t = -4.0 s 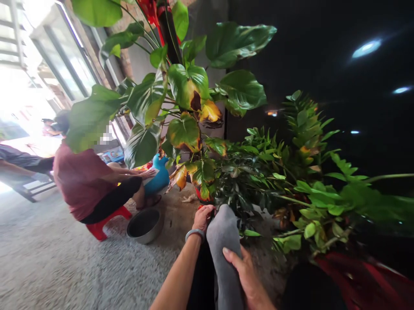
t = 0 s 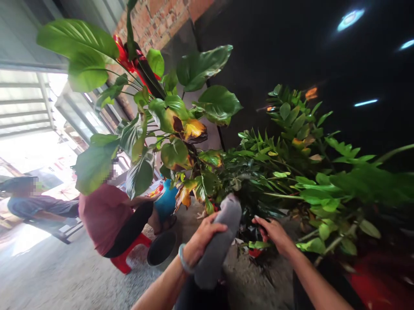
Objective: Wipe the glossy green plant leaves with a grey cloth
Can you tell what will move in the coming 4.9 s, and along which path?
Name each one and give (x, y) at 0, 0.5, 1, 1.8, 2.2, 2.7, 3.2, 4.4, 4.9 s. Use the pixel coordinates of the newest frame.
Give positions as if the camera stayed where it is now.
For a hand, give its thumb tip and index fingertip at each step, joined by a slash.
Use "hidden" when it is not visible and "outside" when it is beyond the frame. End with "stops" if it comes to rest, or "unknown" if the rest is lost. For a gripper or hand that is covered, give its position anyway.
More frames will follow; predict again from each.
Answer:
grey cloth: (219, 241) (220, 227) (227, 230) (238, 217) (241, 240) (242, 236) (211, 207) (228, 255) (242, 217)
left hand: (225, 225)/(228, 214) (226, 214)/(226, 205) (235, 224)/(231, 206) (244, 216)/(245, 194) (245, 244)/(251, 221) (240, 249)/(246, 225) (214, 201)/(217, 187) (230, 253)/(232, 232) (249, 215)/(246, 196)
right hand: (253, 216)/(252, 223) (253, 217)/(254, 223) (254, 218)/(253, 224) (260, 219)/(259, 224) (262, 220)/(267, 228) (261, 218)/(264, 226) (258, 216)/(256, 220) stops

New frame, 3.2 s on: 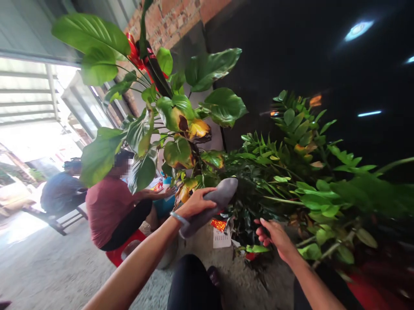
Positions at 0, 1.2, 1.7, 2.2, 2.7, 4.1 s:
grey cloth: (211, 207) (226, 255) (242, 218) (244, 213) (241, 222) (206, 242)
left hand: (214, 201)/(218, 188) (228, 253)/(231, 232) (248, 216)/(246, 198) (251, 211)/(248, 195) (246, 223)/(244, 203) (211, 235)/(213, 218)

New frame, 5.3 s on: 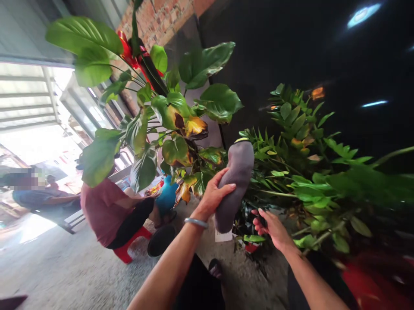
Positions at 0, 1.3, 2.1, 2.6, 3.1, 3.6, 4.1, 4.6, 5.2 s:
grey cloth: (234, 187) (212, 250) (194, 224) (220, 235) (246, 227) (245, 240) (243, 238) (204, 209) (205, 219)
left hand: (237, 188)/(231, 171) (212, 231)/(214, 219) (191, 208)/(196, 212) (214, 229)/(220, 220) (241, 221)/(248, 207) (245, 229)/(250, 219) (241, 231)/(249, 216) (207, 197)/(208, 190) (211, 210)/(215, 199)

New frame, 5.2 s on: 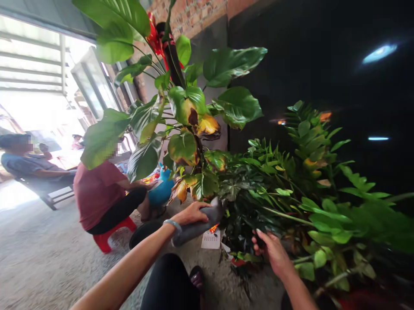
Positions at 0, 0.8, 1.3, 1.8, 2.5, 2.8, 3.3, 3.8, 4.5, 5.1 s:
grey cloth: (199, 223) (191, 211) (218, 237) (249, 237) (246, 187) (251, 249) (231, 244) (213, 237) (230, 276) (200, 263)
left hand: (207, 215)/(213, 204) (199, 202)/(203, 191) (211, 240)/(222, 218) (240, 243)/(247, 216) (245, 186)/(243, 169) (243, 257)/(253, 236) (231, 249)/(235, 228) (220, 229)/(216, 213) (235, 271)/(236, 247) (205, 250)/(205, 228)

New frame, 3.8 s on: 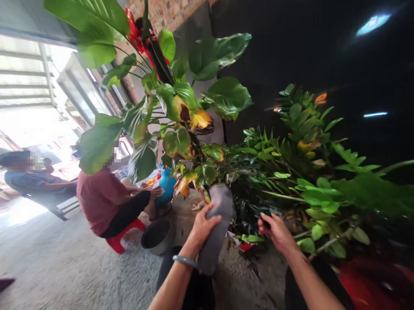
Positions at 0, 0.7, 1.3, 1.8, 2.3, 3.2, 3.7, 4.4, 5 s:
grey cloth: (217, 226) (235, 259) (206, 250) (218, 251) (237, 251) (241, 244) (222, 237) (221, 258) (217, 242)
left hand: (222, 218)/(218, 204) (239, 253)/(239, 233) (209, 238)/(208, 219) (220, 228)/(217, 217) (236, 246)/(237, 221) (243, 250)/(249, 229) (225, 227)/(222, 211) (222, 240)/(223, 225) (219, 231)/(218, 213)
right hand: (257, 214)/(262, 219) (263, 208)/(261, 217) (243, 208)/(250, 220) (257, 224)/(262, 233) unknown

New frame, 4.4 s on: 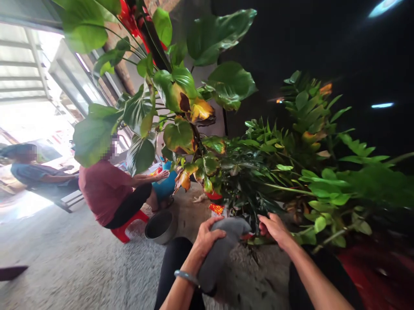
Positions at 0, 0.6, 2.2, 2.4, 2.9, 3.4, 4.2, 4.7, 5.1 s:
grey cloth: (223, 247) (219, 232) (232, 244) (217, 215) (257, 229) (246, 229) (240, 215) (215, 200) (210, 217)
left hand: (224, 230)/(224, 216) (221, 222)/(220, 205) (232, 231)/(234, 215) (220, 207)/(215, 191) (256, 237)/(255, 209) (246, 229)/(249, 208) (239, 225)/(242, 206) (222, 203)/(212, 182) (210, 209)/(204, 188)

